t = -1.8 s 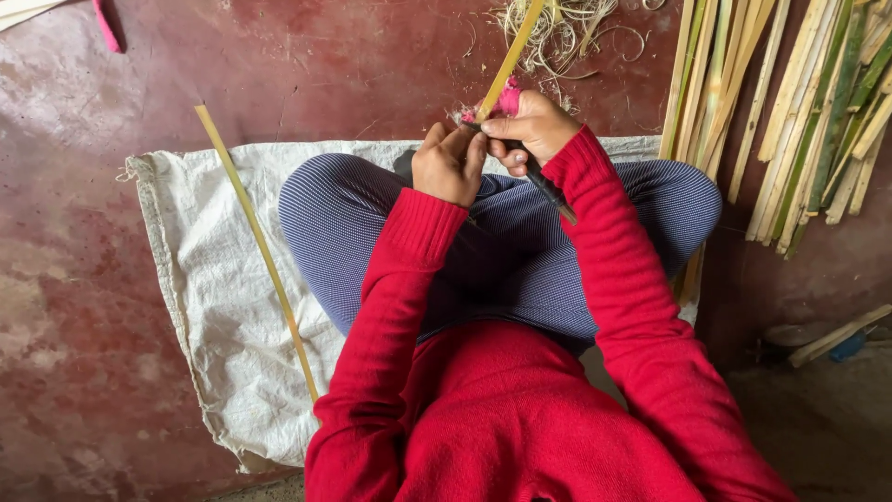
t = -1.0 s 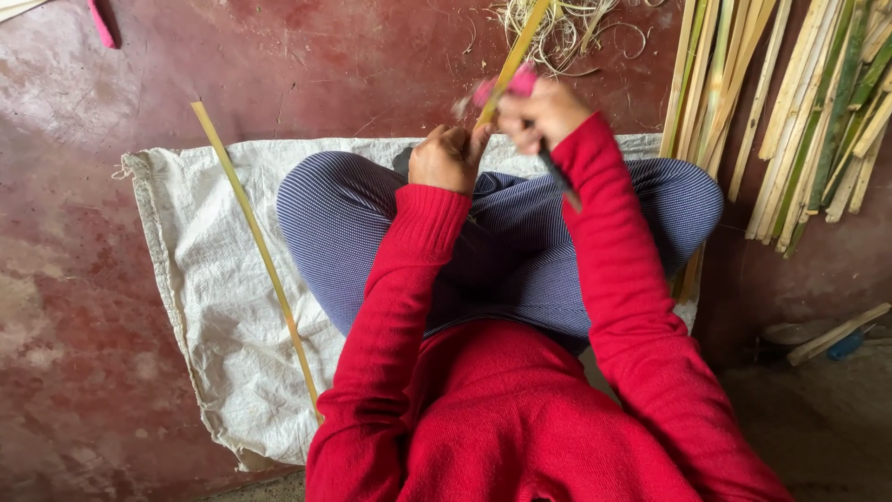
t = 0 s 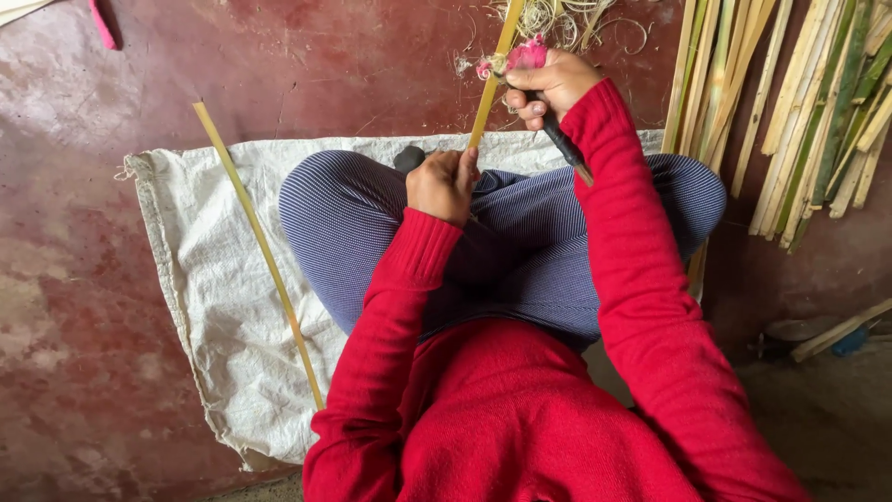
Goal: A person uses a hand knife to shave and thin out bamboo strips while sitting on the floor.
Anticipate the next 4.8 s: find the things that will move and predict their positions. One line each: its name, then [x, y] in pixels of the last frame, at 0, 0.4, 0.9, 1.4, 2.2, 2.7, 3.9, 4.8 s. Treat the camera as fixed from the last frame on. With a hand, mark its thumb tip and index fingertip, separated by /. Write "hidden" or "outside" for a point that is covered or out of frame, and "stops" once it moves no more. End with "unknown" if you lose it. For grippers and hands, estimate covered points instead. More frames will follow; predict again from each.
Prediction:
black-handled knife: [549, 125] [584, 99] [541, 157] [567, 114] [560, 103] [609, 93] [635, 82] [581, 118]
thin yellow bamboo strip: [478, 132] [480, 171] [483, 107] [487, 141] [480, 132] [477, 141] [479, 181] [482, 170]
left hand: [471, 150]/[469, 178] [475, 181]/[467, 198] [480, 123]/[472, 122] [484, 147]/[476, 152] [480, 144]/[477, 143] [476, 151]/[472, 147] [477, 181]/[475, 177] [481, 175]/[478, 170]
right hand: [512, 77]/[516, 76] [558, 33]/[560, 29] [494, 105]/[483, 97] [539, 55]/[539, 55] [525, 53]/[527, 52] [594, 17]/[573, 8] outside [551, 56]/[542, 44]

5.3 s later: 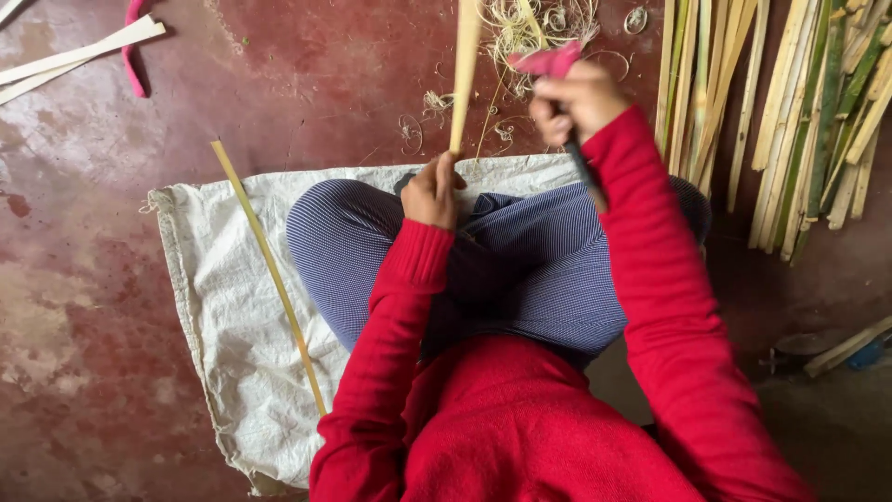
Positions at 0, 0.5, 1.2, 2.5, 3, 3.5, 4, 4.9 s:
black-handled knife: [573, 148] [559, 139] [597, 149] [601, 130] [571, 172] [538, 192] [536, 192] [552, 175]
thin yellow bamboo strip: [456, 146] [478, 160] hidden [533, 114] [508, 121] [476, 141] [478, 139] [482, 153]
left hand: [453, 157]/[459, 166] [477, 170]/[480, 172] [211, 63]/[176, 40] [520, 141]/[493, 99] [497, 142]/[509, 115] [479, 160]/[485, 161] [486, 161]/[481, 169] [468, 180]/[481, 166]
right hand: [541, 84]/[520, 66] [531, 75]/[519, 76] [585, 59]/[556, 53] [609, 30]/[613, 41] [541, 103]/[528, 100] [487, 148]/[479, 138] [486, 144]/[501, 153] [515, 117]/[495, 111]

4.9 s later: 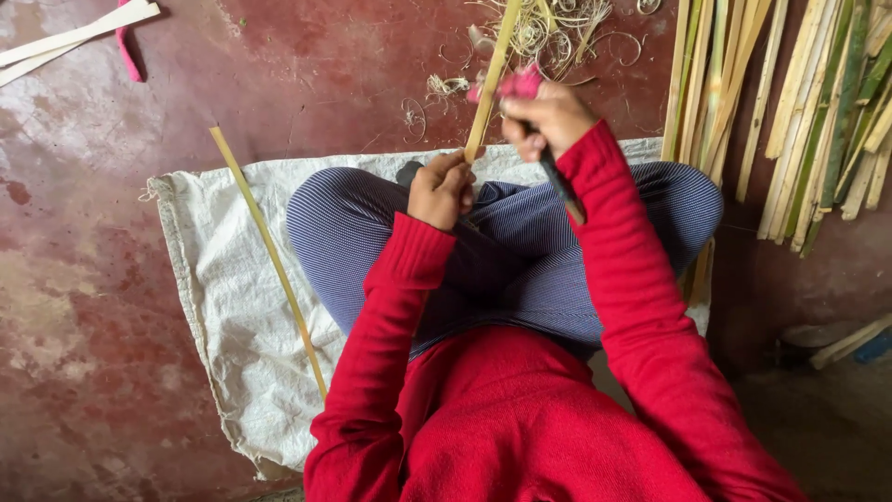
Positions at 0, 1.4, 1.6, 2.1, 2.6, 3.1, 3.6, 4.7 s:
black-handled knife: [546, 162] [517, 174] [520, 163] [569, 108] [597, 84] [578, 100] [524, 167] [546, 127]
thin yellow bamboo strip: [475, 139] [456, 145] [453, 149] [455, 203] [452, 207] [428, 174] [463, 120] [454, 191]
left hand: [462, 168]/[475, 153] [452, 158]/[458, 163] [452, 165]/[460, 173] [449, 223]/[457, 231] [409, 300]/[417, 306] [421, 195]/[432, 197] [459, 136]/[462, 139] [449, 206]/[452, 212]
right hand: [508, 102]/[488, 96] [471, 133]/[466, 133] [476, 113]/[468, 109] [529, 48]/[521, 46] [564, 13]/[570, 14] [551, 42]/[545, 39] [477, 121]/[466, 113] [509, 79]/[497, 58]

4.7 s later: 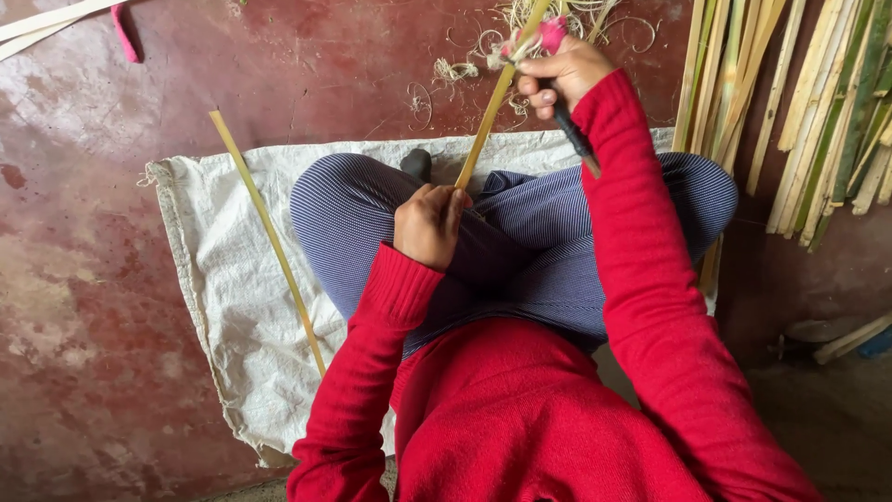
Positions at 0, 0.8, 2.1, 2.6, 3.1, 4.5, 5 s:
black-handled knife: [562, 116] [599, 112] [591, 103] [556, 142] [673, 71] [549, 176] [547, 174]
thin yellow bamboo strip: [466, 179] [463, 211] [481, 176] [479, 169] [469, 182] [483, 138] [492, 124]
left hand: [459, 194]/[463, 200] [439, 263]/[435, 256] [479, 186]/[475, 183] [477, 176]/[473, 172] [466, 183]/[465, 178] [482, 145]/[494, 145] [493, 142]/[498, 157]
right hand: [525, 65]/[514, 43] [570, 45]/[563, 29] [560, 40]/[548, 25] [518, 85]/[506, 71] outside [506, 128]/[505, 133] [498, 131]/[499, 130]

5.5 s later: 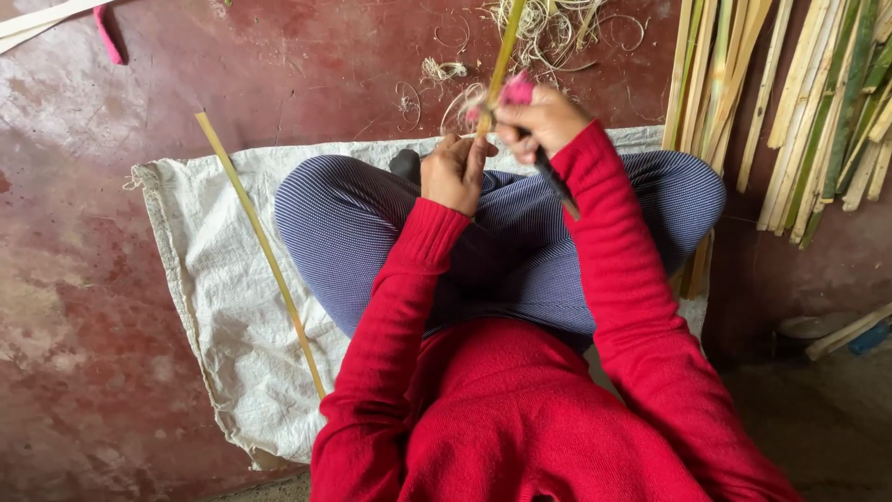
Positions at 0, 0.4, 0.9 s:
black-handled knife: [542, 162] [534, 184] [539, 176]
left hand: [486, 139]/[488, 153] [470, 146]/[479, 128] [486, 145]/[484, 142]
right hand: [504, 97]/[492, 105] [488, 137]/[472, 121] [491, 131]/[480, 129]

